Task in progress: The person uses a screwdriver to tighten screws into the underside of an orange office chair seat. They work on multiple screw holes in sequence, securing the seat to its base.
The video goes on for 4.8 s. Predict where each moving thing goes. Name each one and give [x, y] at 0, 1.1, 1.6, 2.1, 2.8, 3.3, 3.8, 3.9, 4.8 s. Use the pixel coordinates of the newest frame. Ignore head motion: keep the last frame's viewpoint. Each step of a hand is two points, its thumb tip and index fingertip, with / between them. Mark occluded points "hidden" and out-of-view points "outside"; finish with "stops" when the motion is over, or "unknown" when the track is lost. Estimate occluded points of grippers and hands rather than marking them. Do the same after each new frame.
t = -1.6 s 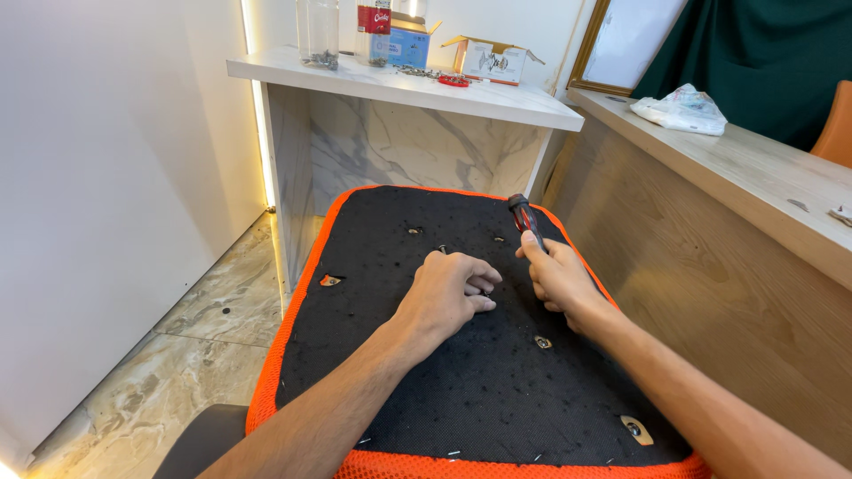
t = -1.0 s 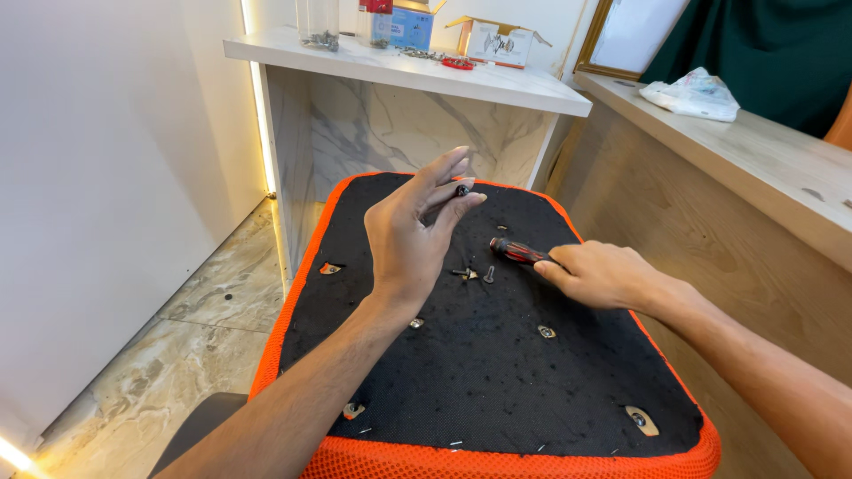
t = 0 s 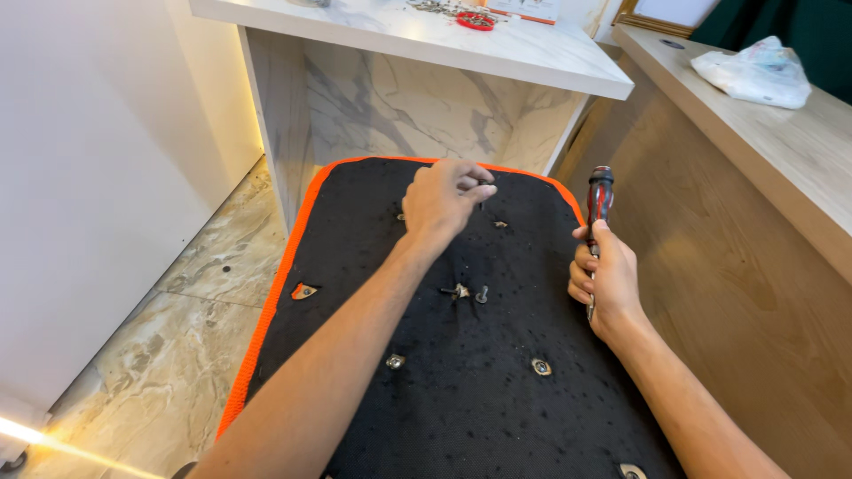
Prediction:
red and black screwdriver: [596, 226] [569, 222] [560, 178] [460, 111] [436, 91] [419, 87] stops
dark metal screw: [481, 184] [429, 160] [415, 177] stops
left hand: [491, 190]/[485, 179] [433, 161]/[429, 151] [416, 178]/[417, 166] [419, 184]/[419, 170] [426, 176]/[417, 174] stops
right hand: [602, 222]/[579, 238] [572, 223]/[552, 233] [566, 186]/[543, 187] [454, 93]/[461, 74] [421, 76]/[453, 29] [416, 86]/[422, 14] [394, 90]/[406, 17] [402, 91]/[409, 19] [400, 94]/[409, 16]

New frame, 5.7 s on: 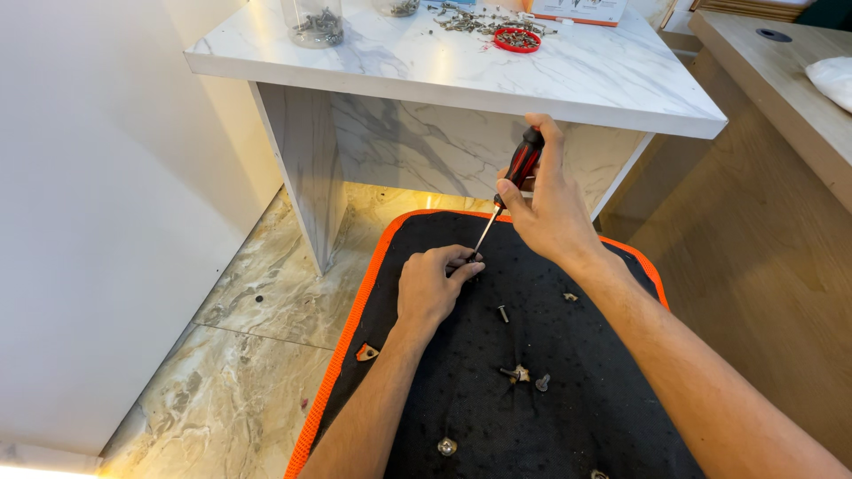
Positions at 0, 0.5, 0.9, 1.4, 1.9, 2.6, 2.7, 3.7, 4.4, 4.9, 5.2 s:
red and black screwdriver: [510, 186] [494, 180] [483, 182] [485, 179] [499, 184] [516, 272] [521, 242] [530, 274] [492, 222] [496, 172] [477, 187]
left hand: [480, 266]/[476, 253] [485, 267]/[478, 259] [483, 268]/[479, 261] [479, 266]/[475, 258] [479, 264]/[475, 254] [463, 277]/[459, 240] [464, 276]/[461, 241] [477, 268]/[467, 264] [476, 265]/[466, 261] stops
right hand: [497, 183]/[527, 113] [476, 185]/[492, 110] [462, 189]/[475, 114] [458, 167]/[483, 114] [494, 177]/[471, 183] [511, 269]/[535, 278] [513, 247]/[534, 259] [524, 281]/[548, 283] [495, 225]/[489, 245] [482, 182]/[486, 160] [466, 198]/[492, 141]

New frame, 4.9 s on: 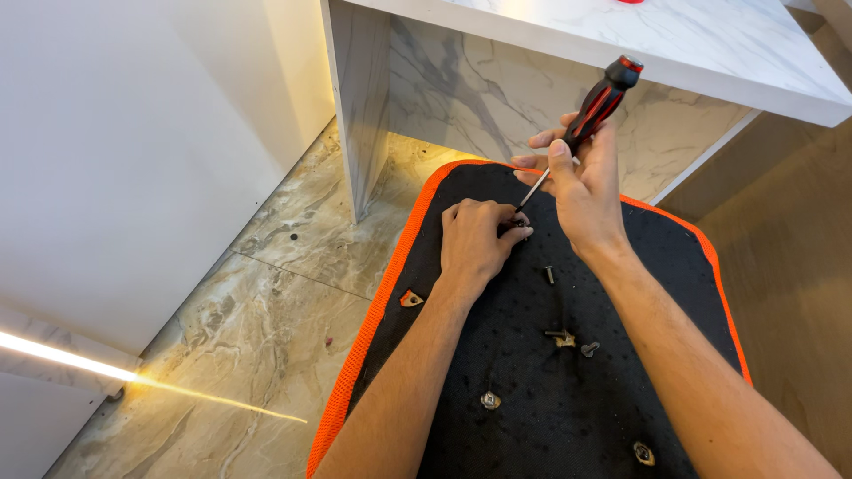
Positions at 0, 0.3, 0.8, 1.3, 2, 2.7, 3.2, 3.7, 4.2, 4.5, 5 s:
red and black screwdriver: [576, 133] [552, 146] [547, 145] [525, 149] [589, 150] [654, 175] [652, 170] [665, 177] [658, 174] [642, 168] [631, 170]
dark metal screw: [515, 217] [519, 222] [512, 225] [497, 220] [532, 221] [567, 233] [587, 240] [595, 241] [595, 243] [592, 242] [582, 242]
left hand: [529, 233]/[522, 224] [529, 232]/[518, 221] [530, 235]/[516, 226] [515, 227]/[501, 221] [539, 229]/[532, 222] [573, 241]/[567, 235] [592, 252]/[587, 244] [599, 251]/[589, 241] [598, 255]/[592, 243] [597, 254]/[589, 244] [588, 253]/[580, 246]
right hand: [558, 142]/[567, 118] [536, 158]/[582, 96] [525, 152]/[588, 74] [505, 149]/[539, 82] [582, 131]/[623, 83] [651, 155]/[710, 115] [645, 167]/[681, 99] [651, 173]/[708, 106] [646, 167]/[692, 95] [612, 166]/[673, 99] [605, 166]/[663, 98]

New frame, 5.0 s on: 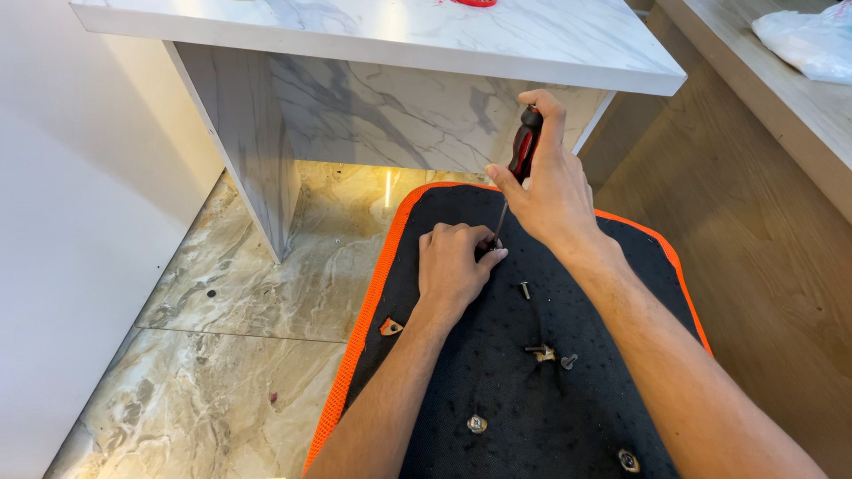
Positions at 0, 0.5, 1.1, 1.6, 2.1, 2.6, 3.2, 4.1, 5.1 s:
red and black screwdriver: [518, 169] [505, 165] [504, 160] [513, 164] [510, 162] [508, 166] [498, 161] [511, 170] [503, 163]
dark metal screw: [495, 243] [482, 241] [480, 239] [477, 236] [477, 237] [478, 238] [482, 241] stops
left hand: [503, 253]/[494, 247] [494, 247]/[482, 245] [489, 248]/[479, 245] [484, 247]/[480, 244] [484, 249]/[481, 241] [487, 249]/[478, 246] [499, 248]/[482, 244] [493, 253]/[481, 241] [494, 253]/[478, 245]
right hand: [495, 169]/[528, 97] [493, 176]/[522, 98] [490, 160]/[514, 83] [498, 168]/[528, 94] [500, 160]/[530, 86] [501, 167]/[528, 93] [484, 176]/[504, 94] [496, 187]/[525, 107] [486, 165]/[509, 93]

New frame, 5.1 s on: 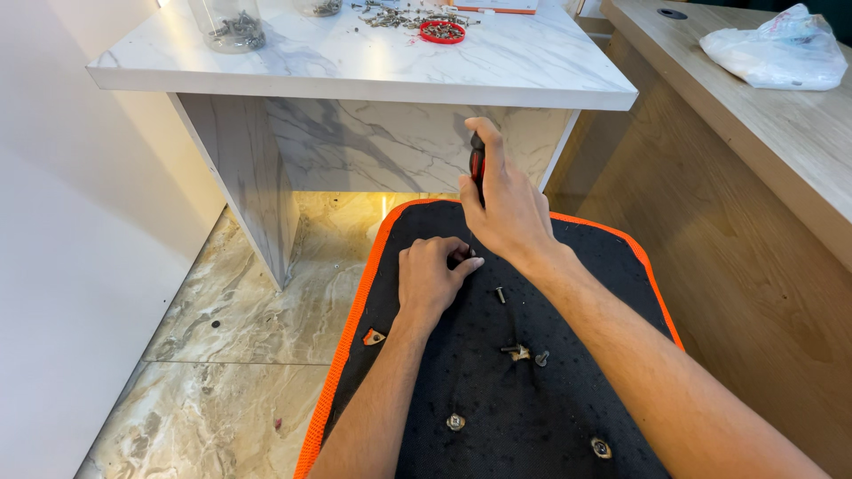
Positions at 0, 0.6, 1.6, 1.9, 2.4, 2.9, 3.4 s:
right hand: [462, 181]/[476, 117] [471, 198]/[493, 125] [459, 192]/[480, 125] [463, 181]/[474, 117] [468, 193]/[485, 121] [464, 202]/[490, 129] [454, 189]/[467, 119]

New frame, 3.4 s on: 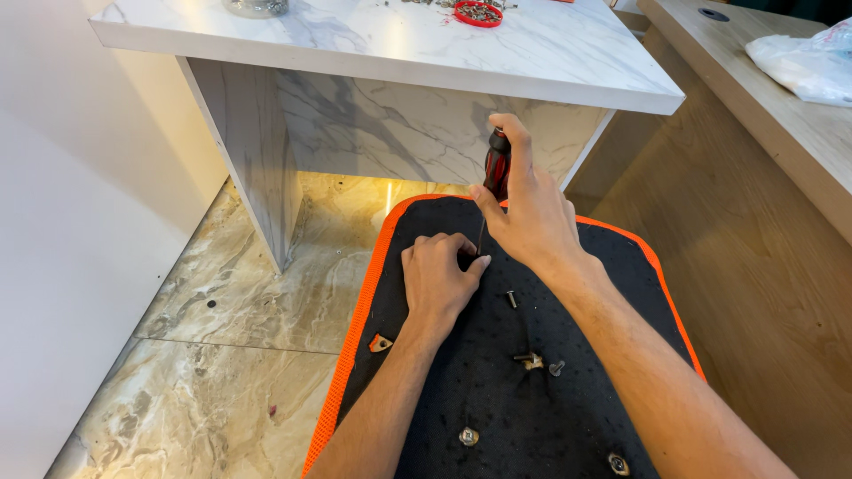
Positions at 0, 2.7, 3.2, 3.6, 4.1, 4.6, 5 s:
red and black screwdriver: [491, 184] [497, 184] [504, 179] [501, 181] [514, 183] [514, 182] [506, 183]
left hand: [485, 262]/[471, 255] [437, 38]/outside [432, 73]/outside [437, 83]/outside [472, 227]/[454, 156] [486, 257]/[482, 252] [489, 265]/[486, 249]
right hand: [476, 190]/[499, 115] [484, 181]/[501, 115] [488, 180]/[513, 115] [485, 189]/[508, 119] [501, 183]/[542, 120] [503, 169]/[537, 121] [539, 157]/[485, 161]

